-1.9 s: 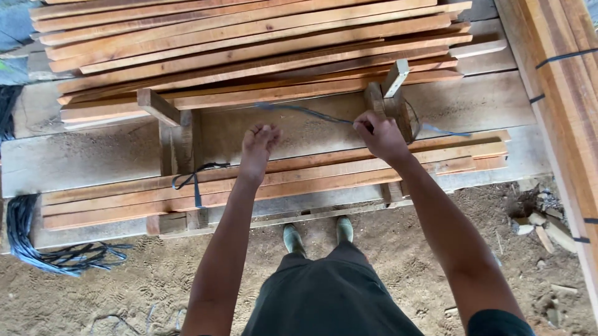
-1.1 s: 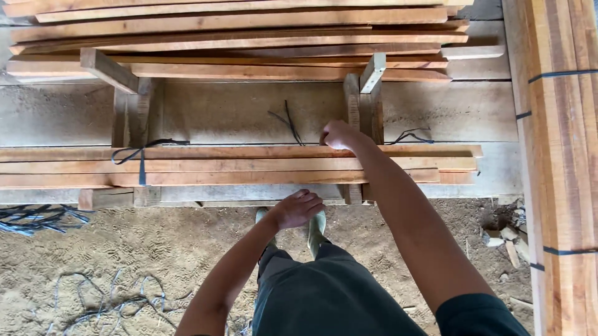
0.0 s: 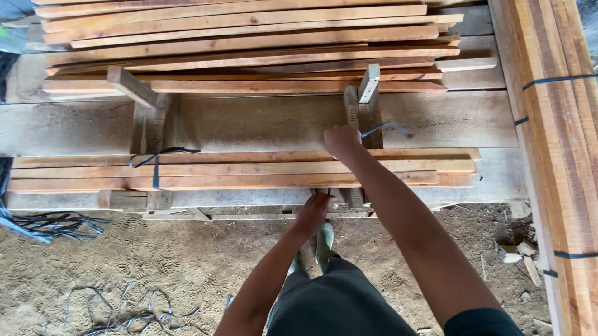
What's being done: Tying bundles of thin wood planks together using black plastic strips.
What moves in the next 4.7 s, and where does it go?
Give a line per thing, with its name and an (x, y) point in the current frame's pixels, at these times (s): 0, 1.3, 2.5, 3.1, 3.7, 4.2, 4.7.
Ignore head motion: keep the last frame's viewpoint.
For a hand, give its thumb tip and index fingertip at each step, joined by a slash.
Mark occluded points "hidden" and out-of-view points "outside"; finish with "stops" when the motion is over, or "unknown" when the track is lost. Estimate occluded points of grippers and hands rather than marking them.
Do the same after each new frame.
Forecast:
black plastic strip: (338, 155) (325, 195) (322, 152) (327, 157) (323, 154) (325, 156) (327, 150)
left hand: (330, 202)/(336, 200) (318, 207)/(328, 202) (322, 131)/(320, 129) (328, 184)/(321, 173) (325, 155)/(324, 157) (328, 148)/(327, 147) (331, 146)/(329, 147)
right hand: (334, 141)/(337, 146) (330, 161)/(327, 160) (322, 150)/(324, 151) (321, 135)/(329, 141) (335, 122)/(330, 133) (343, 128)/(337, 126) (331, 142)/(332, 137)

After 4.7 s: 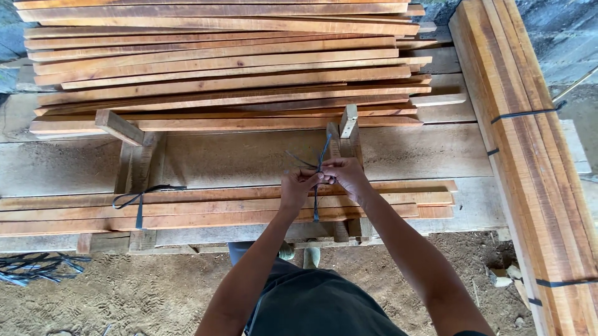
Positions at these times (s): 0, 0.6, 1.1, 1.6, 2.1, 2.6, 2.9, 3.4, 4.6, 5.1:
black plastic strip: (318, 178) (319, 180) (321, 192) (319, 184) (315, 181) stops
left hand: (321, 174)/(319, 174) (326, 176)/(318, 173) (319, 181)/(319, 184) (316, 171)/(322, 176) (311, 166)/(315, 171) (323, 168)/(324, 167) (322, 166)/(322, 172) (310, 173)/(307, 183) (309, 156)/(304, 174) (286, 157)/(277, 153)
right hand: (321, 171)/(322, 165) (322, 165)/(322, 168) (333, 183)/(328, 179) (332, 177)/(325, 173) (322, 173)/(324, 169) (320, 165)/(324, 165) (321, 168)/(325, 168) (325, 156)/(327, 166) (316, 166)/(318, 168) (320, 164)/(322, 166)

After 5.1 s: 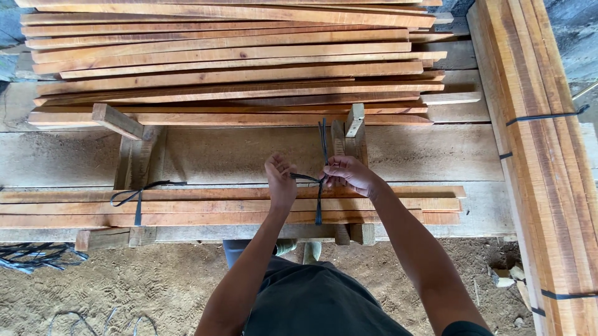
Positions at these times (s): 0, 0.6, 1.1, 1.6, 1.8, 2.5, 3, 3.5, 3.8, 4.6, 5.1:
black plastic strip: (320, 183) (321, 185) (319, 184) (320, 185) (321, 184) (321, 188) (321, 186) (318, 193) (316, 199) stops
left hand: (289, 160)/(280, 154) (317, 186)/(313, 175) (315, 180)/(311, 180) (313, 167)/(318, 179) (322, 183)/(322, 167) (315, 182)/(319, 184) (314, 170)/(323, 182) (312, 193)/(318, 208) (308, 197)/(314, 211) (301, 197)/(307, 213) (304, 197)/(311, 210)
right hand: (324, 168)/(326, 170) (324, 164)/(326, 167) (324, 166)/(328, 168) (324, 167)/(333, 170) (326, 165)/(335, 168) (327, 162)/(328, 170) (322, 145)/(325, 153) (306, 150)/(315, 159) (294, 166)/(301, 174) (299, 160)/(307, 170) (295, 167)/(301, 172)

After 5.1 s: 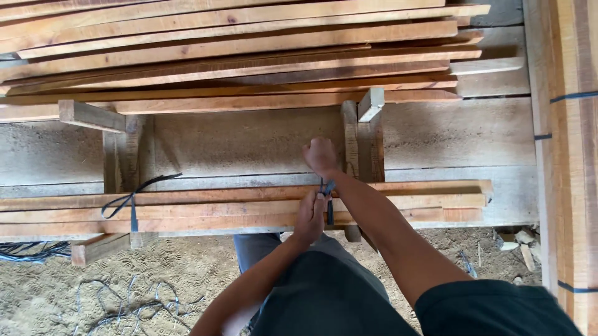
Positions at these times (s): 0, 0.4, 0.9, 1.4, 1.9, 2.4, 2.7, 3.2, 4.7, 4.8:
black plastic strip: (328, 192) (326, 189) (331, 196) (327, 186) (329, 192) (330, 187) (331, 189) (332, 177) (336, 186) (337, 187)
left hand: (318, 190)/(326, 205) (321, 188)/(328, 201) (326, 197)/(331, 194) (321, 187)/(316, 177) (325, 191)/(328, 201) (323, 183)/(327, 199) (323, 186)/(326, 200) (325, 175)/(331, 187) (328, 169)/(326, 177) (333, 162)/(332, 170)
right hand: (306, 149)/(312, 155) (312, 139)/(318, 149) (304, 148)/(310, 154) (312, 136)/(321, 148) (303, 146)/(309, 155) (313, 138)/(321, 149) (307, 142)/(317, 153) (335, 121)/(340, 135) (346, 199)/(332, 177) (345, 199)/(335, 180)

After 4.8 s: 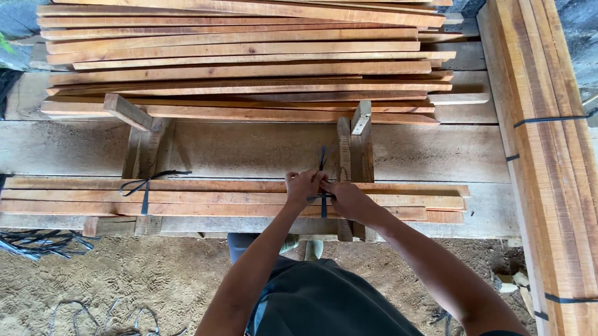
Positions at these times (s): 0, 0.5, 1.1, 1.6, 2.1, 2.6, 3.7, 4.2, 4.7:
left hand: (321, 170)/(320, 179) (321, 170)/(321, 179) (326, 182)/(325, 171) (325, 179)/(322, 179) (324, 180)/(320, 178) (322, 184)/(317, 178) (320, 182)/(314, 178) (315, 182)/(307, 177) (319, 184)/(315, 183)
right hand: (329, 199)/(321, 183) (331, 202)/(320, 186) (336, 168)/(325, 144) (317, 146)/(321, 128) (328, 185)/(324, 177) (328, 186)/(323, 179) (323, 188)/(326, 187) (319, 178)/(318, 180) (318, 178)/(320, 178)

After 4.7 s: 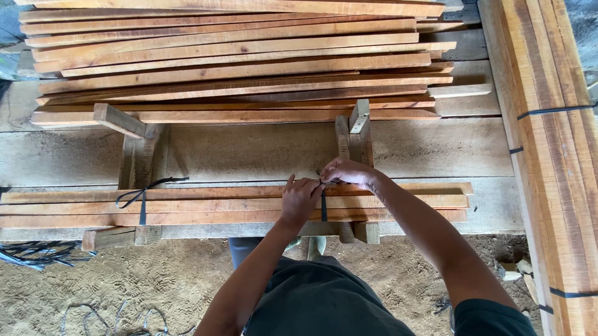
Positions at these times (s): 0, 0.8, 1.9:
right hand: (321, 180)/(323, 180) (323, 166)/(317, 155) (314, 160)/(325, 164)

